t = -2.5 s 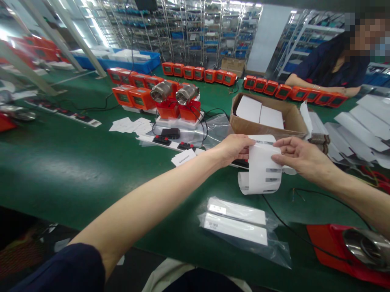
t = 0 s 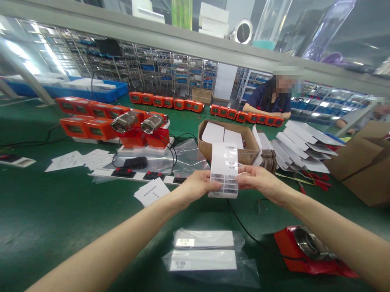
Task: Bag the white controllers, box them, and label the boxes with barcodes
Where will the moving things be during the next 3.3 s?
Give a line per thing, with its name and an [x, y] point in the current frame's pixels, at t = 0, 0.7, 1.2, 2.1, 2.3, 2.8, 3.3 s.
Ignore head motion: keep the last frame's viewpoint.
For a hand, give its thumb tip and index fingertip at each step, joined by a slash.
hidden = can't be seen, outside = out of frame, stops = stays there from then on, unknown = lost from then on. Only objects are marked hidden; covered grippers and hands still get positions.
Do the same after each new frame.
barcode label strip: [224, 170] [221, 169] [222, 170] [222, 171] [221, 166] [217, 161] [220, 164]
left hand: [227, 187]/[228, 181] [225, 192]/[228, 181] [220, 179]/[216, 189] [224, 179]/[224, 184] [226, 178]/[226, 181] [228, 179]/[228, 182] [223, 173]/[226, 180]
right hand: [234, 178]/[233, 175] [232, 193]/[230, 188] [234, 191]/[232, 185] [240, 184]/[236, 177] [238, 178]/[236, 173] [230, 178]/[228, 178] [228, 182]/[228, 186]

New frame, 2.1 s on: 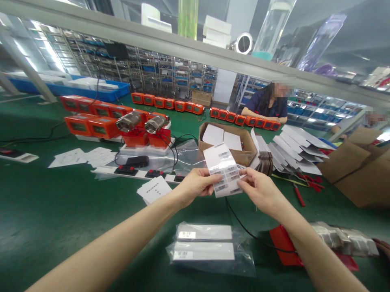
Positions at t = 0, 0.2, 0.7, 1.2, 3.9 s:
barcode label strip: [222, 170] [221, 165] [218, 160] [220, 163] [232, 191]
small barcode sticker: hidden hidden hidden [229, 180] [309, 117]
left hand: [224, 177]/[224, 182] [226, 176]/[226, 179] [228, 177]/[228, 180] [223, 171]/[226, 178] [208, 206]/[207, 157]
right hand: [239, 182]/[235, 176] [237, 176]/[235, 172] [229, 176]/[228, 177] [228, 180]/[227, 183] [315, 154]/[327, 132]

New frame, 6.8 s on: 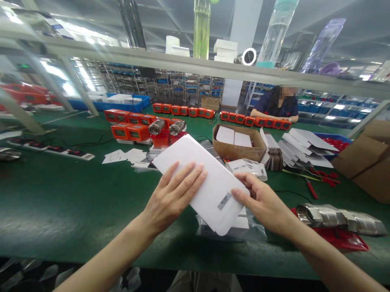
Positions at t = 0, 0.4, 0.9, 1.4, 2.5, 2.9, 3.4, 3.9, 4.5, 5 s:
bagged white controller: [229, 229] [229, 229] [229, 229] [224, 232] [219, 217] [161, 238] [151, 247] [169, 232] [175, 233] hidden
white cardboard box: [201, 183] [195, 192] [153, 213] [151, 226] [175, 249] [177, 248] [172, 239] [177, 234] [178, 229] [176, 228]
small barcode sticker: [224, 201] [218, 210] [167, 208] hidden hidden hidden hidden hidden hidden hidden
left hand: [192, 191]/[206, 176] [186, 201]/[200, 185] [143, 228]/[149, 200] [151, 242]/[142, 236] [170, 259]/[172, 234] [171, 263]/[174, 237] [166, 253]/[155, 216] [163, 252]/[146, 226] [165, 243]/[168, 237] [168, 234]/[174, 217]
right hand: [232, 190]/[228, 180] [226, 199]/[222, 188] [248, 236]/[247, 218] [246, 239]/[248, 229] [258, 223]/[247, 198] [198, 225]/[188, 204] [179, 257]/[168, 235] [182, 226]/[185, 211] [200, 210]/[186, 213] [179, 237]/[160, 217]

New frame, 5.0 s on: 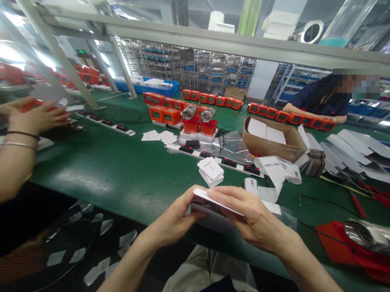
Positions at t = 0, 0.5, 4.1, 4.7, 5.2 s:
barcode label strip: [272, 176] [272, 176] [264, 174] [270, 154] [276, 158]
white cardboard box: [216, 209] [214, 209] outside stops
left hand: [205, 212]/[211, 198] [204, 194]/[207, 194] [265, 166]/[258, 174] [268, 128]/[272, 132] [276, 144]/[276, 144]
right hand: [223, 218]/[207, 196] [223, 219]/[207, 196] [280, 163]/[277, 164] [274, 169]/[269, 161] [282, 172]/[276, 165]

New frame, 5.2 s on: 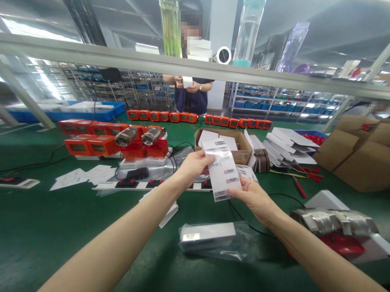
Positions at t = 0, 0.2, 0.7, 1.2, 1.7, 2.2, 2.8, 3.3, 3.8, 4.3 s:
barcode label strip: [223, 171] [220, 167] [221, 169] [222, 169] [227, 168] [225, 168] [226, 169] [215, 175] [228, 194] [228, 194]
small barcode sticker: hidden hidden hidden hidden hidden hidden [239, 187] [280, 165] [305, 123] [300, 106]
left hand: [217, 158]/[218, 157] [213, 155]/[215, 154] [227, 178]/[229, 176] [230, 185]/[230, 192] [233, 183]/[236, 191] [233, 183]/[236, 190] [233, 183]/[237, 191] [220, 197]/[217, 198] [202, 187]/[200, 184] [237, 175]/[259, 157]
right hand: [226, 190]/[222, 181] [227, 193]/[223, 185] [228, 193]/[225, 186] [244, 187]/[246, 180] [236, 188]/[239, 188] [237, 189]/[240, 186] [239, 189]/[242, 183] [286, 168]/[285, 164] [315, 139]/[307, 125] [279, 133]/[296, 109]

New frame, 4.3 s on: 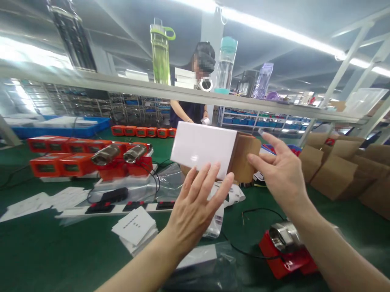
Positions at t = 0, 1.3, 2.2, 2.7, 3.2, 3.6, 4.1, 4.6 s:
bagged white controller: [200, 259] [200, 259] [200, 259] [200, 259] [192, 284] [233, 285] outside outside
white cardboard box: [206, 149] [222, 245] outside outside outside outside outside outside
small barcode sticker: [263, 132] [230, 176] [174, 224] hidden hidden hidden hidden hidden
left hand: [215, 194]/[230, 177] [225, 201]/[212, 171] [154, 287]/[144, 226] unknown
right hand: [248, 154]/[262, 133] [254, 171]/[243, 184] [169, 230]/[209, 173] [155, 267]/[167, 223] [212, 288]/[213, 275] [247, 276]/[252, 268] [223, 289]/outside outside

